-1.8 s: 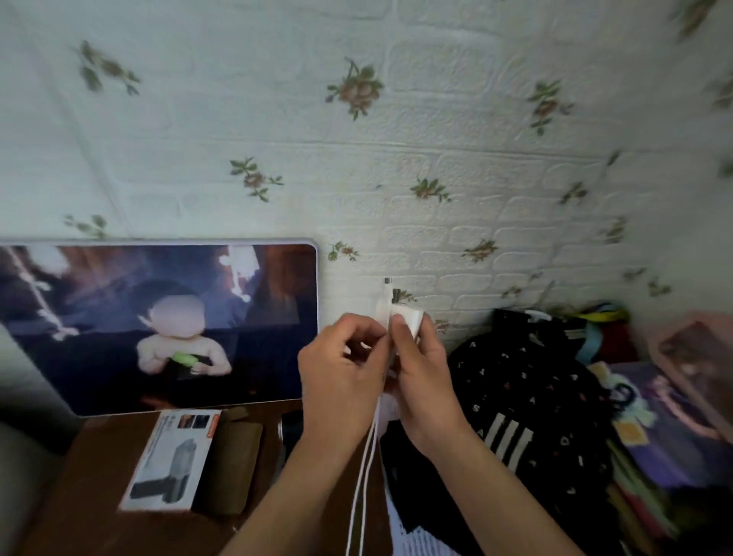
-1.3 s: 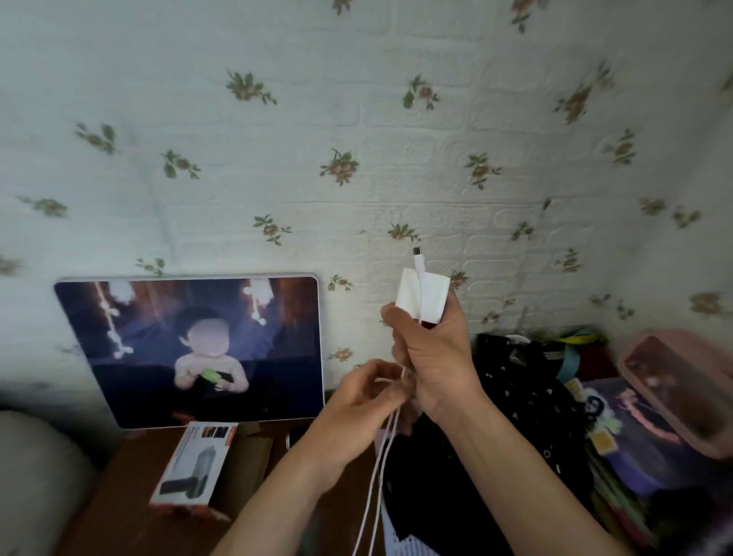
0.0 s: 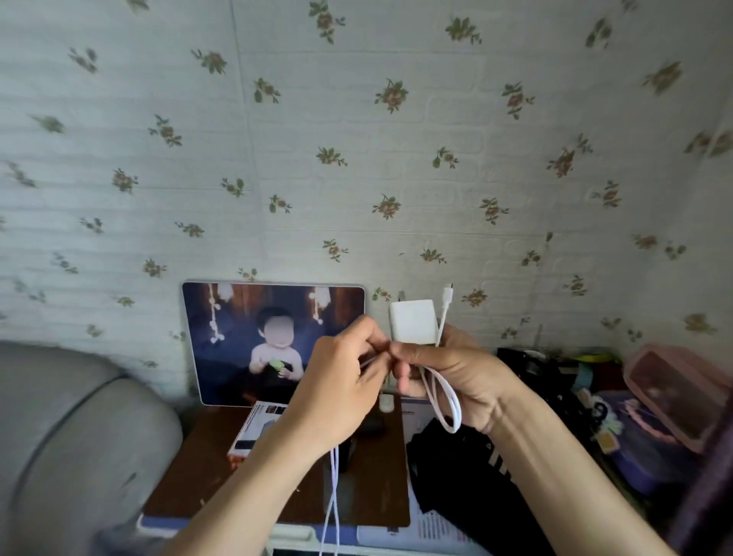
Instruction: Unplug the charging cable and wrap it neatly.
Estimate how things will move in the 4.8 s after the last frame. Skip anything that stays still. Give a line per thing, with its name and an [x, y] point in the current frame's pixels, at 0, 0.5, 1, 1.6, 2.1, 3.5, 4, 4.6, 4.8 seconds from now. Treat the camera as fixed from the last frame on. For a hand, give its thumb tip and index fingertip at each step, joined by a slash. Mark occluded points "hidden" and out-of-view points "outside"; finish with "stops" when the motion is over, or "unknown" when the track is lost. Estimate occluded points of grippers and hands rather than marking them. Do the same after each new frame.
white charger with cable: [413, 323] [534, 257] [554, 264] [510, 273] [475, 295] [527, 312] [449, 288] [527, 247] [580, 233]
left hand: [389, 353]/[389, 354] [351, 358]/[356, 379] [306, 300]/[313, 308] [345, 274]/[355, 290] [374, 262]/[382, 275] [349, 288]/[349, 301] [418, 317]/[418, 326] [398, 337]/[396, 353] [388, 368]/[394, 369]
right hand: [386, 357]/[386, 341] [516, 275]/[518, 262] [528, 295]/[535, 263] [485, 306]/[487, 277] [453, 313]/[442, 321] [485, 330]/[501, 326] [418, 307]/[404, 316] [498, 274]/[524, 280] [542, 258]/[569, 269]

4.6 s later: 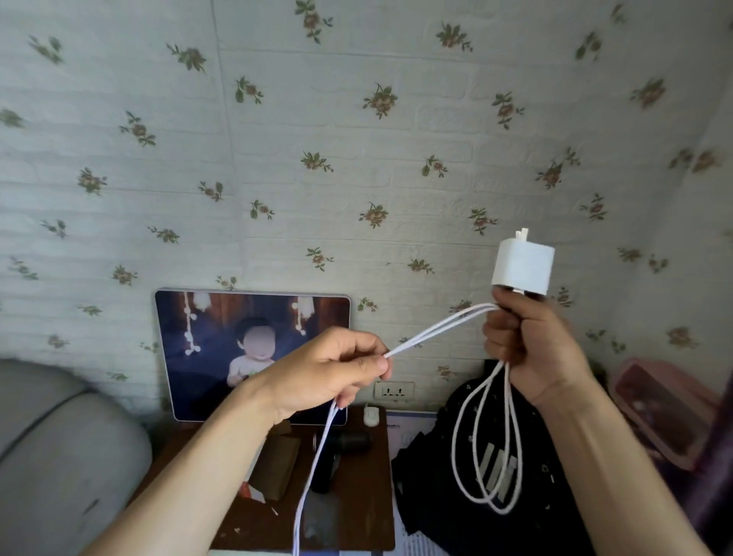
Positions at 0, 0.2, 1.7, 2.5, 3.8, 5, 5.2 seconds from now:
white charger with cable: [523, 267] [580, 254] [495, 307] [628, 265] [529, 268] [599, 260] [500, 288]
left hand: [385, 363]/[384, 380] [375, 398]/[381, 399] [422, 356]/[410, 354] [360, 362]/[374, 375] [454, 395]/[421, 339] [340, 348]/[347, 358] [364, 303]/[374, 302]
right hand: [491, 292]/[519, 301] [537, 277]/[566, 290] [454, 301]/[451, 317] [555, 282]/[550, 297] [466, 270]/[463, 282] [533, 271]/[528, 279] [455, 305]/[451, 314]

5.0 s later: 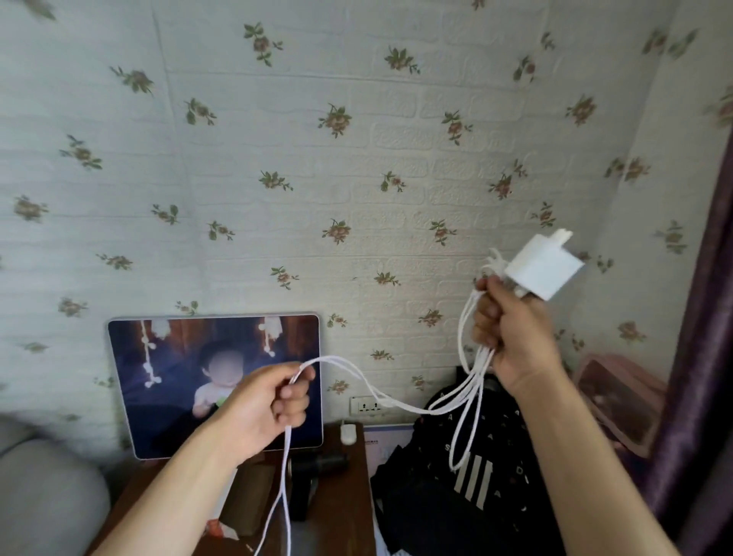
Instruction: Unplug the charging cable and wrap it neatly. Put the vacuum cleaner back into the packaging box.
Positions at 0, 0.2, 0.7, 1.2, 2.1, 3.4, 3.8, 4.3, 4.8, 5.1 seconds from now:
white charger with cable: [543, 267] [455, 299] [423, 343] [496, 257] [449, 291] [408, 351] [420, 399] [398, 423] [383, 449] [376, 438]
left hand: [304, 370]/[312, 379] [325, 322]/[334, 321] [366, 289]/[369, 286] [355, 445]/[345, 346] [295, 320]/[304, 320] [302, 396]/[302, 388] [307, 423]/[310, 430] [338, 440]/[340, 438] [348, 476]/[341, 476] [327, 457]/[322, 461]
right hand: [486, 280]/[481, 289] [415, 319]/[410, 327] [368, 330]/[370, 357] [432, 241]/[427, 262] [383, 305]/[399, 318] [322, 361]/[311, 376] [356, 401]/[350, 409] [375, 432]/[373, 433] [371, 447]/[387, 436] [357, 418]/[365, 408]

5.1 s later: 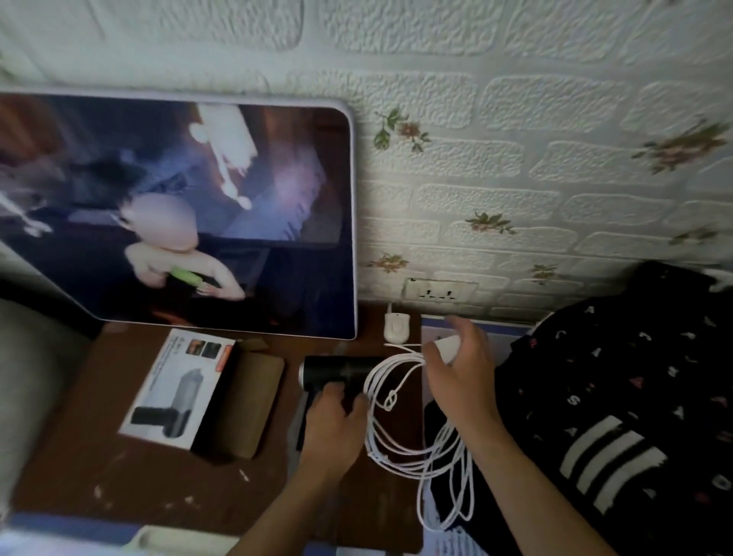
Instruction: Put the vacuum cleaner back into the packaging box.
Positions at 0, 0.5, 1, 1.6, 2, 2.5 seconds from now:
black handheld vacuum cleaner: [328, 378] [329, 383] [331, 380] [291, 386] [287, 396] [267, 384]
left hand: [359, 389]/[352, 386] [260, 368]/[265, 365] [210, 379]/[202, 343] [185, 375]/[178, 346] [185, 380]/[179, 348] [185, 383]/[180, 350]
right hand: [421, 340]/[437, 318] [293, 403]/[337, 362] [290, 395]/[331, 347] [244, 401]/[266, 387] [246, 411]/[260, 399] [235, 400]/[262, 371]

